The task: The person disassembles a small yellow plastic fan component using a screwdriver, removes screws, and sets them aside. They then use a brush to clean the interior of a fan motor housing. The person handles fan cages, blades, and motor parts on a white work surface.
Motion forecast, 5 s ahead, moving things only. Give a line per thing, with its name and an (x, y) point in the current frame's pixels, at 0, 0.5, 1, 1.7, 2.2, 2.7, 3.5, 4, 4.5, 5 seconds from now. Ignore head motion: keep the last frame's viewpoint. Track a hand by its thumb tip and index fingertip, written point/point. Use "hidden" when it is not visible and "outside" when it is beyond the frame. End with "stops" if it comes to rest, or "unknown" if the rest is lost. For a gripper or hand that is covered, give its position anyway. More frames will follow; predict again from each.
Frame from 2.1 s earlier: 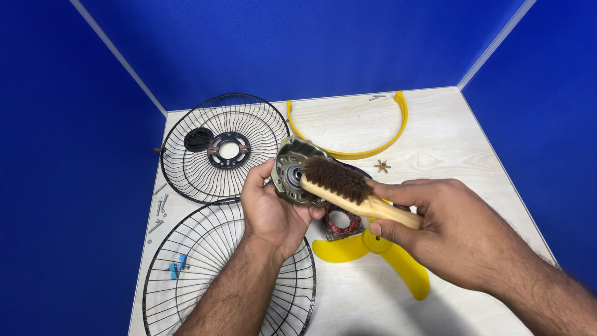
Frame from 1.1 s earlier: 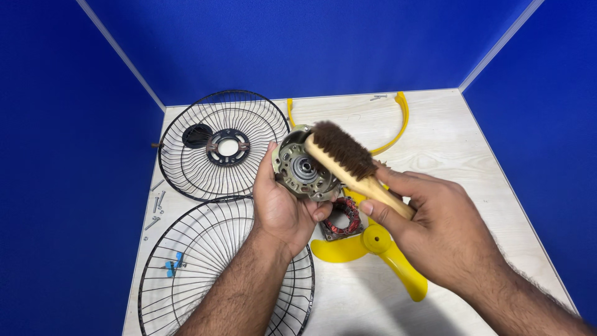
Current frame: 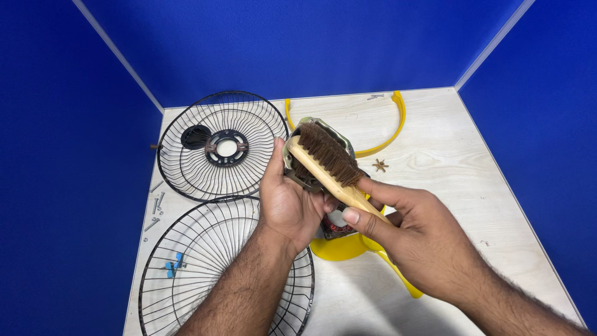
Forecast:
metal motor housing cover: (317, 154) (309, 156) (320, 163) (306, 155) (304, 133) (305, 141) (318, 153) (314, 171) (312, 172) (316, 177)
wooden brush with brown bristles: (338, 175) (361, 178) (361, 167) (361, 158) (352, 159) (351, 175) (349, 165) (349, 172) (350, 188) (349, 172)
left hand: (275, 137)/(329, 145) (268, 138)/(320, 148) (284, 131)/(335, 162) (274, 132)/(320, 150) (271, 123)/(302, 97) (281, 128)/(303, 105) (290, 139)/(331, 135) (285, 153)/(335, 158) (279, 160)/(321, 162) (284, 160)/(333, 166)
right hand: (352, 215)/(341, 189) (379, 207)/(376, 177) (379, 200)/(375, 153) (378, 194)/(381, 160) (356, 200)/(366, 159) (364, 194)/(353, 172) (367, 193)/(362, 174) (364, 193)/(365, 171) (377, 206)/(372, 191) (360, 195)/(355, 170)

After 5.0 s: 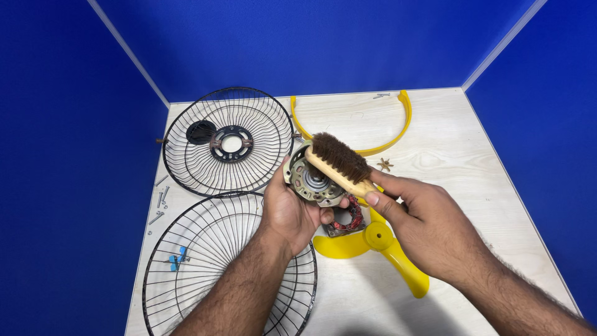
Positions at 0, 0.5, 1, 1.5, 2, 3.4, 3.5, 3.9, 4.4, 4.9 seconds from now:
metal motor housing cover: (317, 175) (312, 174) (311, 169) (321, 182) (315, 173) (317, 162) (319, 165) (318, 169) (314, 172) (317, 166)
wooden brush with brown bristles: (351, 171) (367, 177) (345, 195) (344, 182) (358, 172) (358, 165) (361, 167) (350, 174) (375, 148) (376, 165)
left hand: (286, 158)/(335, 164) (280, 156)/(330, 165) (276, 156)/(320, 163) (291, 161)/(337, 170) (283, 156)/(332, 162) (283, 143)/(330, 152) (285, 145)/(332, 154) (285, 149)/(334, 159) (291, 139)/(323, 170) (306, 131)/(309, 168)
right hand: (362, 194)/(357, 169) (390, 203)/(388, 186) (373, 219)/(366, 200) (363, 204)/(358, 185) (386, 197)/(379, 172) (376, 188)/(373, 164) (378, 193)/(374, 175) (377, 206)/(367, 190) (397, 177)/(390, 156) (404, 191)/(393, 173)

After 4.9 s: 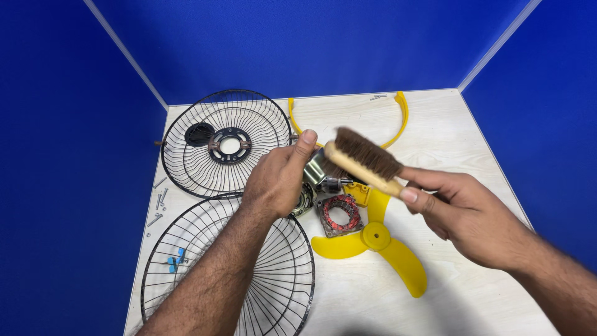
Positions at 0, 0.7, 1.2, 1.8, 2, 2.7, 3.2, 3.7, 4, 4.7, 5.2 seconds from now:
metal motor housing cover: (316, 169) (320, 184) (327, 172) (325, 174) (329, 170) (327, 164) (325, 160) (321, 161) (324, 163) (319, 163) (314, 164)
wooden brush with brown bristles: (375, 168) (373, 162) (376, 161) (364, 171) (371, 158) (364, 168) (376, 165) (386, 159) (370, 172) (368, 175) (370, 186)
left hand: (306, 134)/(309, 171) (310, 143)/(312, 167) (319, 155)/(321, 176) (342, 180)/(337, 172) (334, 183)/(329, 173) (307, 153)/(329, 153) (292, 155)/(319, 149) (285, 157)/(314, 157) (303, 156)/(325, 156) (291, 159)/(314, 159) (283, 164)/(305, 156)
right hand: (402, 195)/(391, 177) (400, 186)/(388, 165) (390, 187)/(390, 164) (379, 191)/(376, 173) (388, 189)/(390, 169) (388, 188)/(384, 164) (394, 199)/(379, 174) (401, 191)/(399, 169) (390, 200)/(383, 166) (392, 201)/(387, 175) (399, 204)/(384, 177)

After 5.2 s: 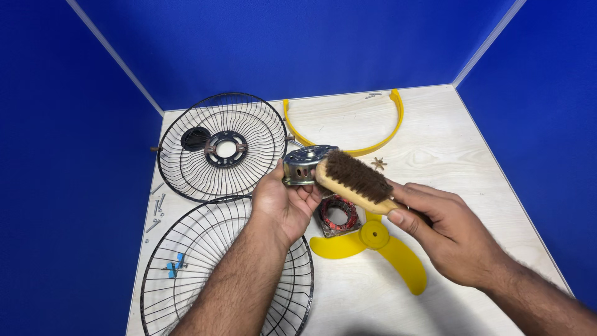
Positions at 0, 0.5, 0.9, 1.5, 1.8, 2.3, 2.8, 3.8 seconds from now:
metal motor housing cover: (311, 165) (314, 162) (310, 160) (315, 167) (319, 167) (322, 169) (322, 169) (326, 171)
wooden brush with brown bristles: (366, 187) (383, 166) (385, 154) (386, 158) (373, 168) (371, 168) (362, 176) (356, 179)
left hand: (280, 166)/(301, 158) (288, 170)/(298, 155) (290, 168)/(310, 158) (279, 150)/(306, 148) (283, 152)/(307, 149) (287, 153)/(314, 154) (287, 152)/(314, 153) (296, 141)/(326, 146)
right hand: (395, 203)/(380, 177) (401, 202)/(386, 185) (404, 196)/(390, 169) (408, 195)/(395, 169) (397, 196)/(386, 169) (396, 196)/(388, 169) (386, 201)/(377, 169) (385, 201)/(374, 169)

